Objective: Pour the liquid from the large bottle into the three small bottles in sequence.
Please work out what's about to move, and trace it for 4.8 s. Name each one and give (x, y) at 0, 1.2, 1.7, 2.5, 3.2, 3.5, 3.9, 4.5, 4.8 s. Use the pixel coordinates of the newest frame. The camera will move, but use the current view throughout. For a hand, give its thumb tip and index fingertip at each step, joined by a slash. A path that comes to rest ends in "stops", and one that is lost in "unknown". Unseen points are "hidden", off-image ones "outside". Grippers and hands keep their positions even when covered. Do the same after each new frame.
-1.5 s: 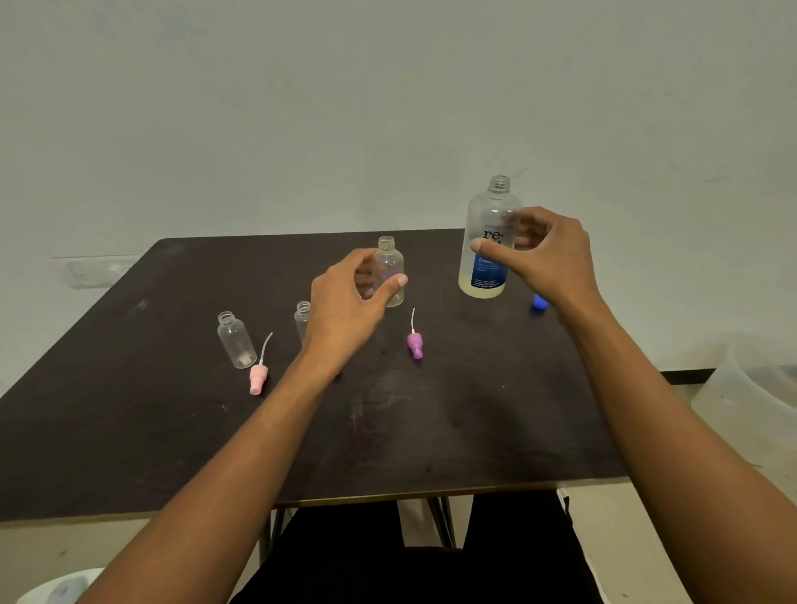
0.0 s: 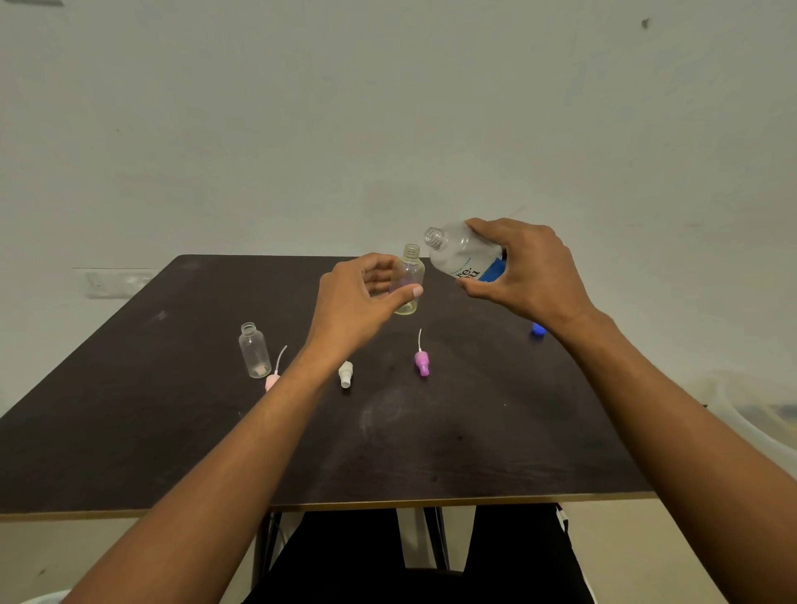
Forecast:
small yellowish clear bottle: (407, 280) (405, 292) (404, 297) (406, 301) stops
left hand: (420, 291)/(404, 267) (420, 301)/(405, 277) (419, 307)/(404, 283) (420, 310)/(404, 286) stops

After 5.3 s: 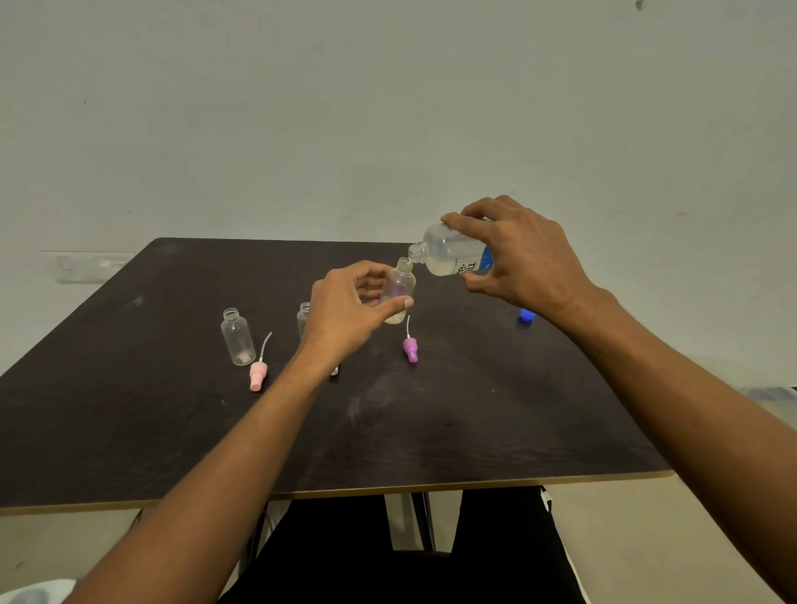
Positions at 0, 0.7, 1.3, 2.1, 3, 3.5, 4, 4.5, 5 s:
large clear bottle with blue label: (461, 249) (463, 248) (462, 249) (461, 249) (462, 251) (457, 262) (475, 275) (488, 278) (504, 293)
left hand: (413, 302)/(397, 276) (414, 302)/(398, 276) (414, 302)/(398, 275) (414, 305)/(396, 277) (414, 304)/(395, 276) (417, 301)/(398, 273) (415, 302)/(396, 275) (417, 303)/(398, 279) (405, 313)/(388, 294)
right hand: (465, 266)/(450, 209) (467, 266)/(453, 209) (468, 267)/(453, 211) (470, 267)/(452, 213) (468, 271)/(451, 216) (455, 289)/(452, 229) (465, 284)/(480, 241) (481, 282)/(497, 251) (497, 296)/(513, 264)

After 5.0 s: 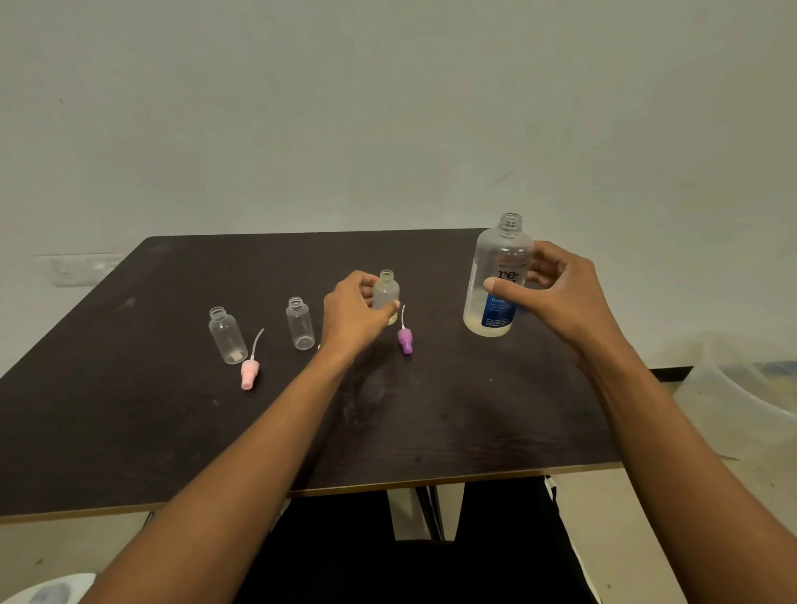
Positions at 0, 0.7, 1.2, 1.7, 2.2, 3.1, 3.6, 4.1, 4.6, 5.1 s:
large clear bottle with blue label: (497, 279) (510, 289) (502, 293) (483, 293) (480, 298) (494, 278) (477, 257) stops
small slim clear bottle: (299, 324) (299, 324) (299, 324) (299, 324) (297, 319) (411, 283) (416, 290) (412, 294) stops
left hand: (397, 304)/(379, 285) (397, 311)/(377, 292) (370, 290)/(351, 259) (313, 323)/(280, 297) (307, 321)/(290, 309) (420, 291)/(409, 262) (426, 298)/(415, 268) (425, 302)/(411, 271) stops
right hand: (490, 283)/(506, 248) (503, 293)/(519, 257) (494, 299)/(510, 263) (478, 302)/(492, 262) (474, 305)/(489, 265) (480, 293)/(495, 239) (474, 284)/(473, 218) (477, 277)/(469, 212) (483, 275)/(470, 214) (487, 271)/(470, 213)

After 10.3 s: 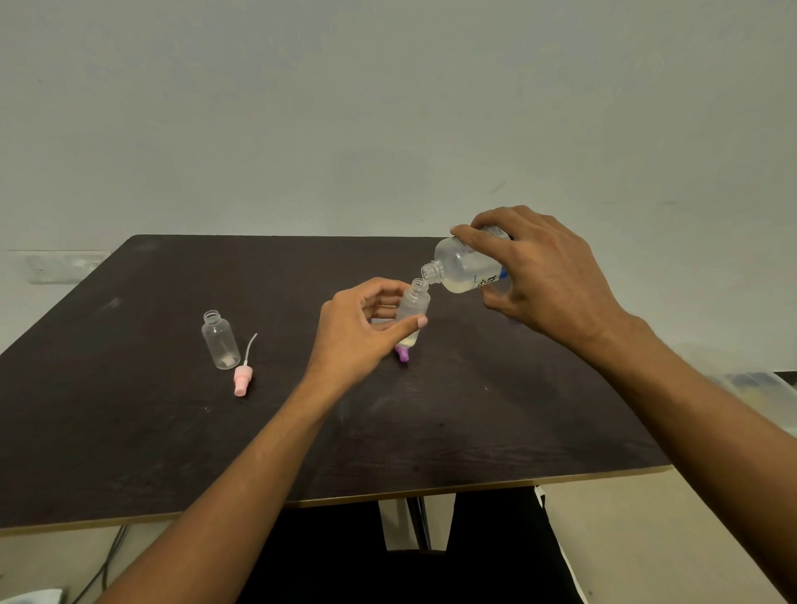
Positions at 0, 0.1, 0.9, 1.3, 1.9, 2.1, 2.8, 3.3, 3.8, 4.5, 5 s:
large clear bottle with blue label: (472, 262) (471, 262) (474, 282) (488, 284) (491, 291) (493, 295) (488, 308) (481, 310) (469, 314) (474, 311) (467, 271)
small slim clear bottle: (412, 313) (411, 312) (410, 307) (408, 303) (366, 294) (324, 292) (306, 303) (305, 308) stops
small clear bottle: (220, 340) (220, 340) (220, 340) (220, 340) (220, 340) (220, 340) (220, 340) (220, 340) (220, 340) (214, 313) (376, 299)
left hand: (426, 321)/(412, 292) (425, 321)/(413, 291) (424, 314)/(408, 286) (420, 311)/(404, 282) (377, 299)/(363, 275) (334, 297)/(321, 275) (313, 308)/(302, 291) (313, 315)/(298, 291) (236, 313)/(197, 271) (229, 316)/(209, 294) (387, 310)/(375, 276)
right hand: (491, 279)/(467, 225) (491, 278)/(467, 226) (468, 312)/(467, 257) (477, 291)/(497, 250) (483, 296)/(502, 257) (485, 299)/(506, 260) (482, 312)/(500, 269) (474, 316)/(493, 272) (465, 325)/(483, 278) (467, 324)/(486, 273) (455, 298)/(469, 237)

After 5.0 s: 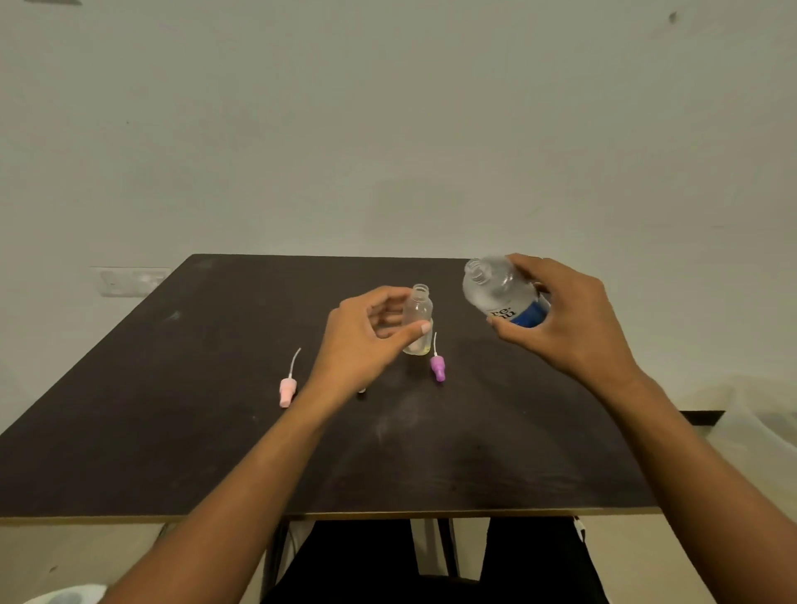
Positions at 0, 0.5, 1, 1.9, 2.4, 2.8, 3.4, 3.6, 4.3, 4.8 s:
small clear bottle: (417, 319) (436, 326) (436, 331) (434, 337) stops
left hand: (427, 330)/(416, 297) (446, 336)/(435, 301) (448, 339)/(436, 303) (447, 344)/(436, 309) (451, 345)/(440, 309) stops
right hand: (493, 320)/(508, 261) (506, 318)/(501, 256) (506, 317)/(495, 258) (509, 315)/(490, 258) (513, 315)/(491, 256) stops

